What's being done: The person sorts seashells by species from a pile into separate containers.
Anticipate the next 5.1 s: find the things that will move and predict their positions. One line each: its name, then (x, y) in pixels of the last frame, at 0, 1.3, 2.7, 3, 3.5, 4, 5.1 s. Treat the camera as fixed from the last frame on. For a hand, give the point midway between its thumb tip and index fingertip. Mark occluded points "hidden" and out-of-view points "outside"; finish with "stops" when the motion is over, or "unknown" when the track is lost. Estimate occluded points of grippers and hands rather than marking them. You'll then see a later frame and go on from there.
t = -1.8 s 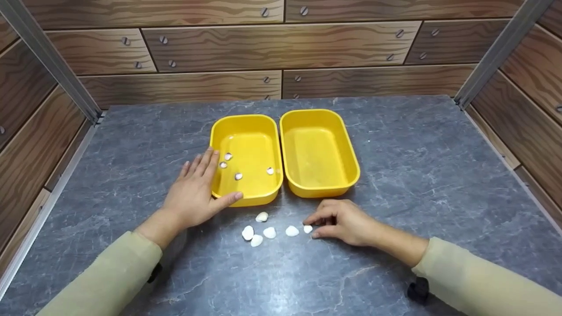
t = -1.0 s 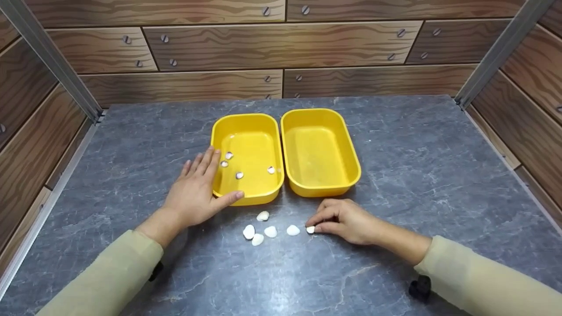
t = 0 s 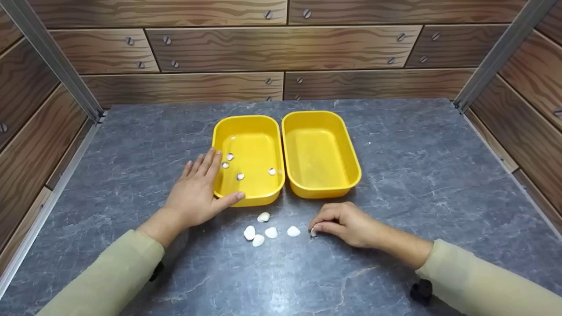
small white seashell: (313, 232) (275, 182) (252, 163) stops
right hand: (319, 231) (284, 186) (264, 153) (278, 145) (317, 138) (341, 155) (348, 165)

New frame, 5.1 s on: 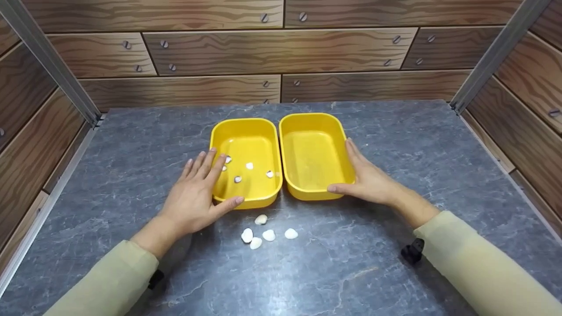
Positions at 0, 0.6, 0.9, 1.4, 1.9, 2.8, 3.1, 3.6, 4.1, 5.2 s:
large white seashell with dark rim: (247, 235) (247, 235) (247, 235) (247, 235) (247, 235) (247, 235) (246, 233) (256, 214) (281, 157) (293, 171)
left hand: (242, 178) (261, 217) (265, 236) (260, 237) (261, 237) (261, 238) (260, 237) (270, 218) (294, 164) (316, 156)

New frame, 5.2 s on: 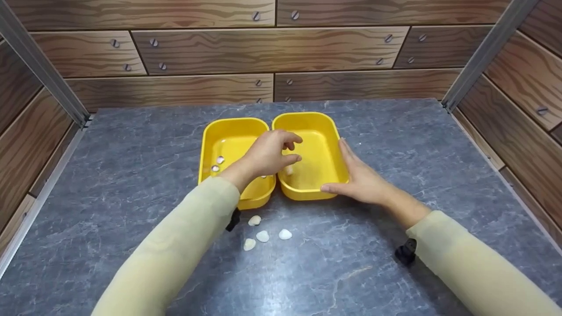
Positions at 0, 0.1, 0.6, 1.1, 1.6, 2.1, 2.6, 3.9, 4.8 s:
left hand: (309, 155) (309, 155) (298, 155) (280, 188) (271, 233) (260, 244) (262, 247) (258, 249) (258, 244)

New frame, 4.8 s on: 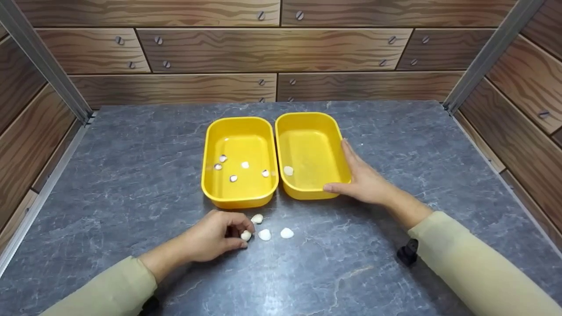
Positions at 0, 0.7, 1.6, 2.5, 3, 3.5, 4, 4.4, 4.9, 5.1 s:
off-white seashell: (246, 235) (256, 226) (302, 159) (304, 170) stops
cream seashell with brown tint: (257, 219) (257, 219) (257, 219) (257, 219) (257, 219) (257, 219) (257, 219) (260, 218) (252, 231) (252, 234)
left hand: (260, 242) (269, 232) (314, 161) (310, 158) (298, 187) (283, 224) (269, 232) (267, 231) (264, 233) (263, 237)

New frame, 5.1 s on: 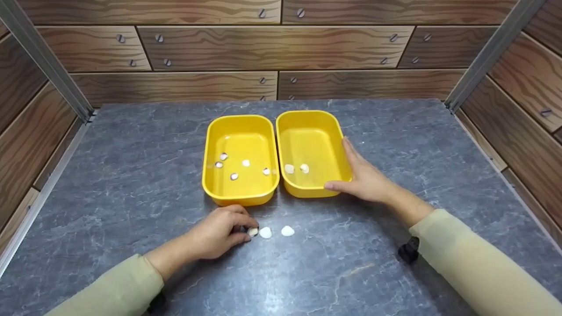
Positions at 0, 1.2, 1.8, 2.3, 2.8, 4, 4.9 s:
cream seashell with brown tint: (253, 232) (251, 232) (253, 231) (275, 193) (305, 153) (308, 150) (308, 150)
left hand: (264, 235) (263, 237) (265, 235) (286, 198) (315, 159) (302, 175) (282, 229)

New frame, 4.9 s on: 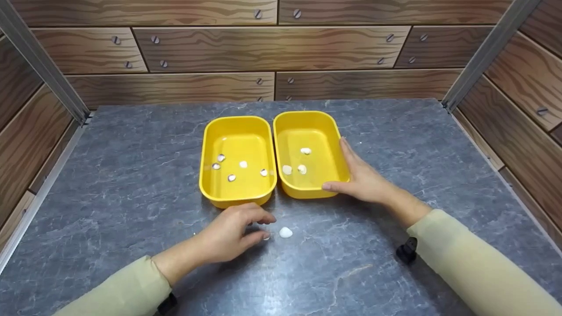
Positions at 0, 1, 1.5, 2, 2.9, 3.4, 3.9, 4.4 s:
white fan-shaped seashell: hidden (264, 234) (263, 236) (261, 236) (280, 197) (293, 152) (297, 140) (284, 141)
left hand: (280, 230) (275, 236) (273, 239) (274, 240) (289, 203) (304, 159) (305, 147) (298, 144)

